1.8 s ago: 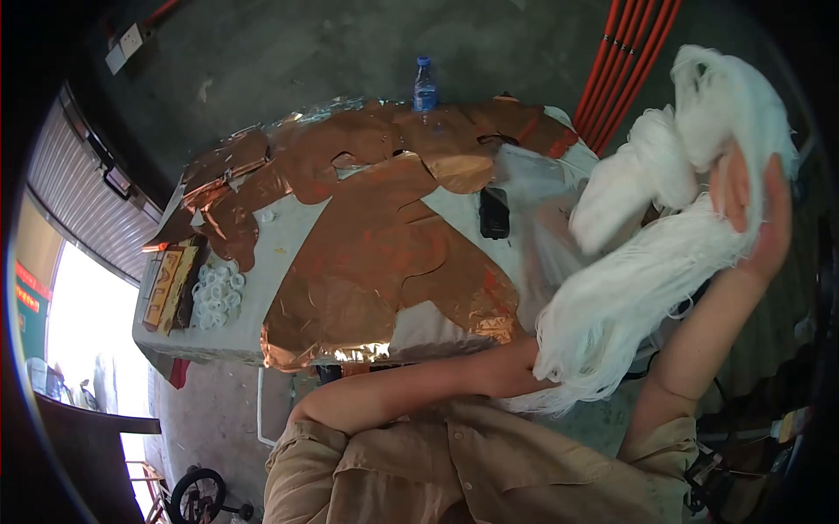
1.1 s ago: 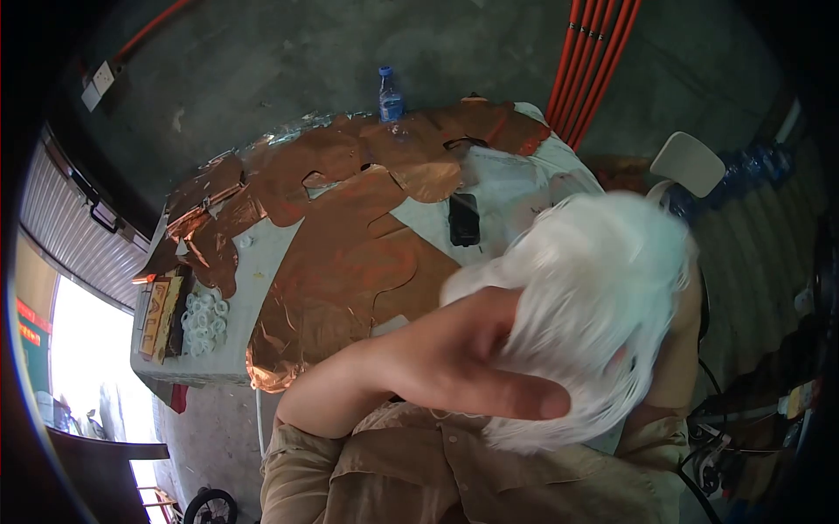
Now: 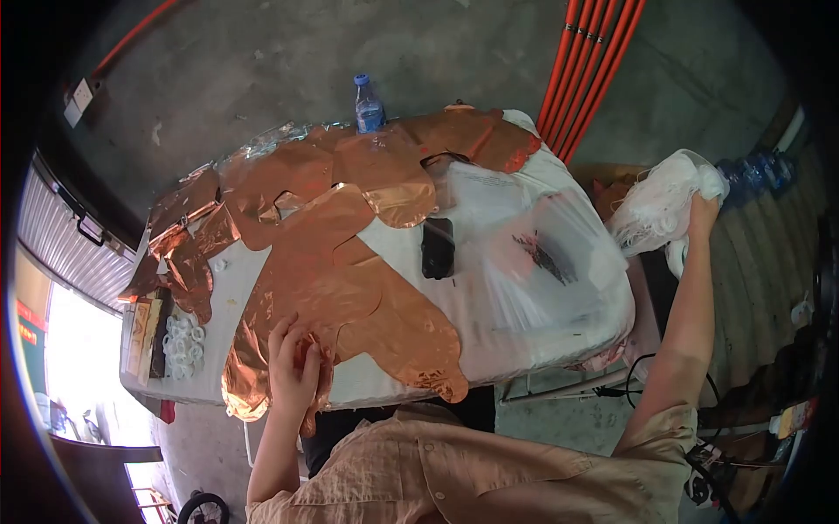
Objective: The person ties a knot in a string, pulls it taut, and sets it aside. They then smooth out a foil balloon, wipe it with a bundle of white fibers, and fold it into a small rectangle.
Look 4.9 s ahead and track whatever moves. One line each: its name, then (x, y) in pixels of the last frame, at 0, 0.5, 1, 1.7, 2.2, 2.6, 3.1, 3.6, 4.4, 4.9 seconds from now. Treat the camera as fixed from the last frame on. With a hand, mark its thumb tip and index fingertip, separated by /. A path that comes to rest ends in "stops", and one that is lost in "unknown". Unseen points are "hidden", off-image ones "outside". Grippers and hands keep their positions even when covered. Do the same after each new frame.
bundle of white string: (666, 199) (652, 223) (698, 187) (661, 190) stops
small copper foil balloon piece: (391, 177) (391, 177) (391, 177) (391, 177) (391, 177) (391, 177) (385, 167) (358, 168) (413, 117) (375, 156)
left hand: (311, 349)/(306, 327) (309, 348)/(308, 329) (305, 345)/(305, 329) (329, 350)/(322, 329) (349, 364)/(334, 326) (331, 359)/(318, 323) unknown
right hand: (694, 187)/(698, 177) (672, 211)/(678, 209) (719, 150)/(732, 147) (685, 137)/(688, 130) (594, 73)/(595, 54) (392, 204)/(387, 181) (384, 215)/(388, 210) (364, 146)/(363, 146) (471, 117)/(474, 113) (378, 181)/(377, 178)

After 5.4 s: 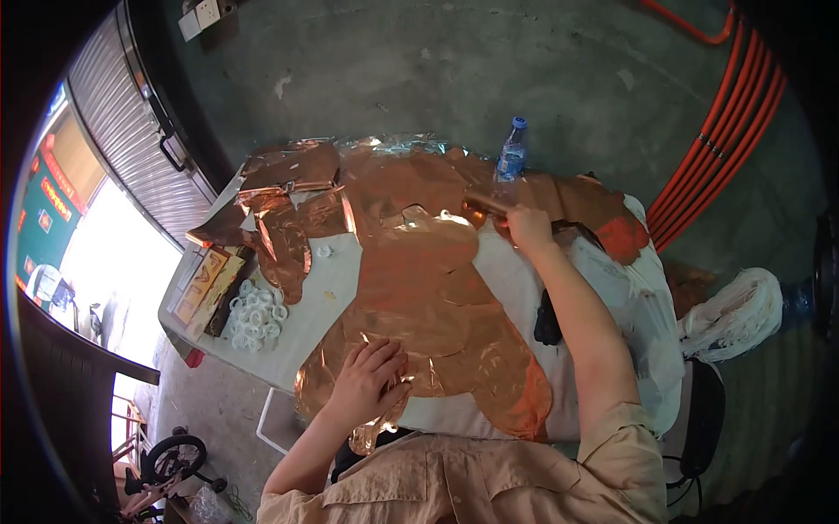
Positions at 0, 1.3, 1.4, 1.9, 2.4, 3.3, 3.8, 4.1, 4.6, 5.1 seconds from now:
small copper foil balloon piece: (505, 203) (488, 216) (487, 214) (483, 217) (485, 217) (491, 211) (485, 216) (486, 215) (481, 214) (592, 156)
left hand: (407, 387)/(404, 355) (423, 382)/(424, 350) (422, 383)/(424, 350) unknown
right hand: (510, 221)/(512, 222) (479, 213)/(483, 216) (481, 210)/(483, 211) (470, 218)/(478, 216) (477, 212)/(486, 215) (502, 195)/(496, 174) (491, 215)/(486, 196) (482, 207)/(486, 176) (482, 217)/(488, 208) (611, 126)/(606, 131)

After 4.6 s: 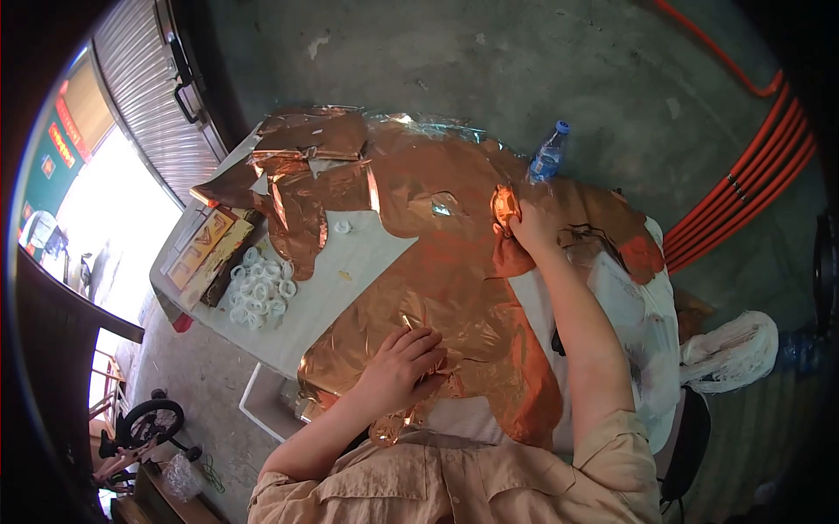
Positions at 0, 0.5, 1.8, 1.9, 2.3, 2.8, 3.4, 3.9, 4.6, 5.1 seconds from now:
large copper foil balloon: (438, 320) (438, 320) (440, 322) (438, 322) (436, 322) (431, 323) (432, 328) (423, 336) (445, 331) (455, 337)
small copper foil balloon piece: (510, 212) (631, 176) (456, 369) (457, 369) (457, 363) (453, 340) (457, 341) (446, 350) (461, 352) (478, 361)
right hand: (512, 215)/(519, 208) (656, 151)/(650, 156) (491, 424)/(477, 412) (498, 423)/(486, 408) (482, 437)/(469, 417) (488, 386)/(473, 370) (529, 367)/(512, 349) (533, 407)/(527, 382) (551, 421)/(549, 398) (536, 442)/(530, 422)

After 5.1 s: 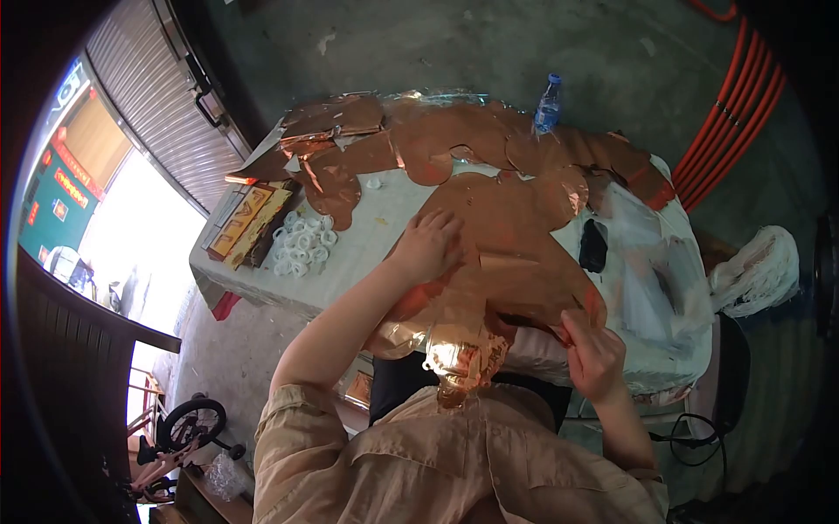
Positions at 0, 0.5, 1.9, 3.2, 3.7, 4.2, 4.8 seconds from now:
large copper foil balloon: (488, 262) (484, 265) (487, 262) (467, 264) (467, 264) (457, 263) (448, 264)
small copper foil balloon piece: (511, 269) (492, 290) (482, 293) (474, 285) (467, 277) (471, 279) (474, 273)
left hand: (458, 250)/(457, 218) (453, 270)/(452, 252) (450, 249)/(437, 254) (432, 339)/(439, 340) (418, 312)/(418, 320) (433, 335)/(439, 340) (437, 351)/(443, 352)
right hand: (580, 341)/(570, 311) (523, 367)/(512, 346) (496, 390)/(492, 358) (525, 245)/(524, 236) (518, 238)/(520, 230) (503, 236)/(516, 223) (475, 194)/(477, 183)

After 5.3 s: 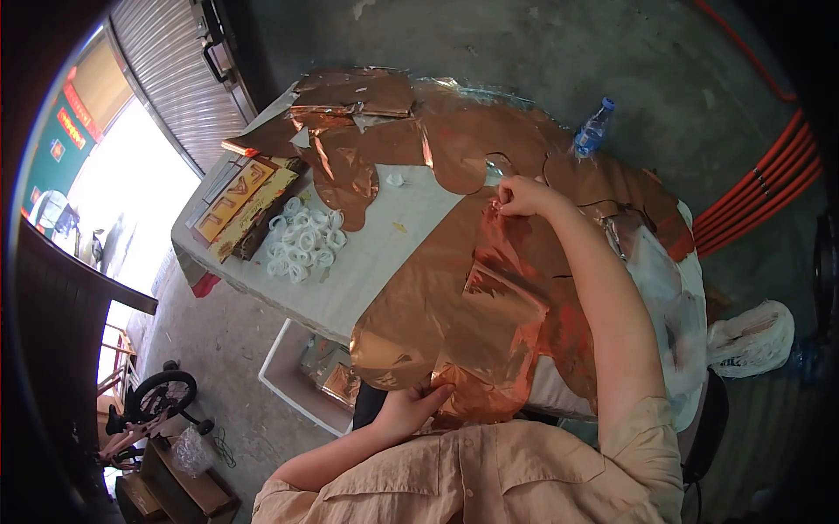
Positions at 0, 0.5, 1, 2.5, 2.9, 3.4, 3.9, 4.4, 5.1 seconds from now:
large copper foil balloon: (463, 295) (461, 292) (458, 296) (460, 296) (457, 295) (460, 296) (468, 294) (473, 304) (479, 304)
small copper foil balloon piece: (496, 308) (493, 307) (489, 310) (494, 304) (487, 306) (484, 308) (485, 314) (488, 326) (493, 323)
left hand: (447, 389)/(451, 385) (443, 388)/(448, 384) (444, 393)/(447, 390) (449, 386)/(458, 392) (413, 361)/(436, 379) (419, 365)/(437, 382) (388, 359)/(415, 376) (383, 372)/(407, 388) (406, 423)/(406, 431)
right hand: (502, 215)/(507, 204) (501, 207)/(503, 203) (489, 203)/(490, 206) (503, 195)/(502, 194) (504, 188)/(503, 192) (485, 209)/(485, 195) (456, 344)/(438, 303) (458, 358)/(442, 314) (498, 304)/(499, 261)

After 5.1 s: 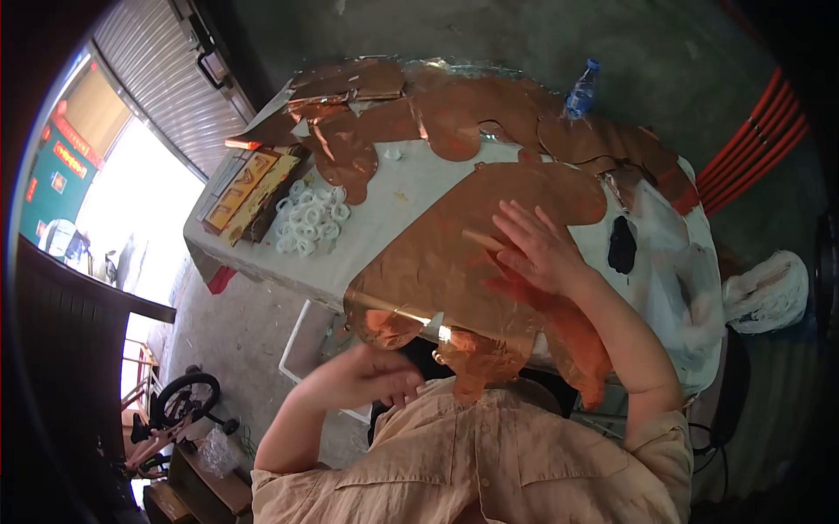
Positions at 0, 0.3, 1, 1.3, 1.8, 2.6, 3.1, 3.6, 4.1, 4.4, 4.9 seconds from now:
large copper foil balloon: (482, 259) (489, 259) (500, 249) (500, 243) (497, 234) (494, 248) (495, 251) (502, 250) stops
small copper foil balloon piece: (498, 278) (494, 273) (498, 261) (499, 255) (506, 253) (504, 263) (503, 270) (504, 270) (506, 274) stops
left hand: (414, 378)/(417, 389) (454, 219)/(449, 210) (486, 177)/(469, 182) (484, 166)/(475, 173) (472, 156)/(461, 165) (442, 231)/(447, 202) (443, 230)/(447, 201) (443, 229)/(446, 201) (442, 230)/(445, 202) (440, 228)/(444, 200) (467, 221)/(468, 201)
right hand: (501, 258)/(498, 216) (500, 259)/(503, 216) (493, 272)/(501, 223) stops

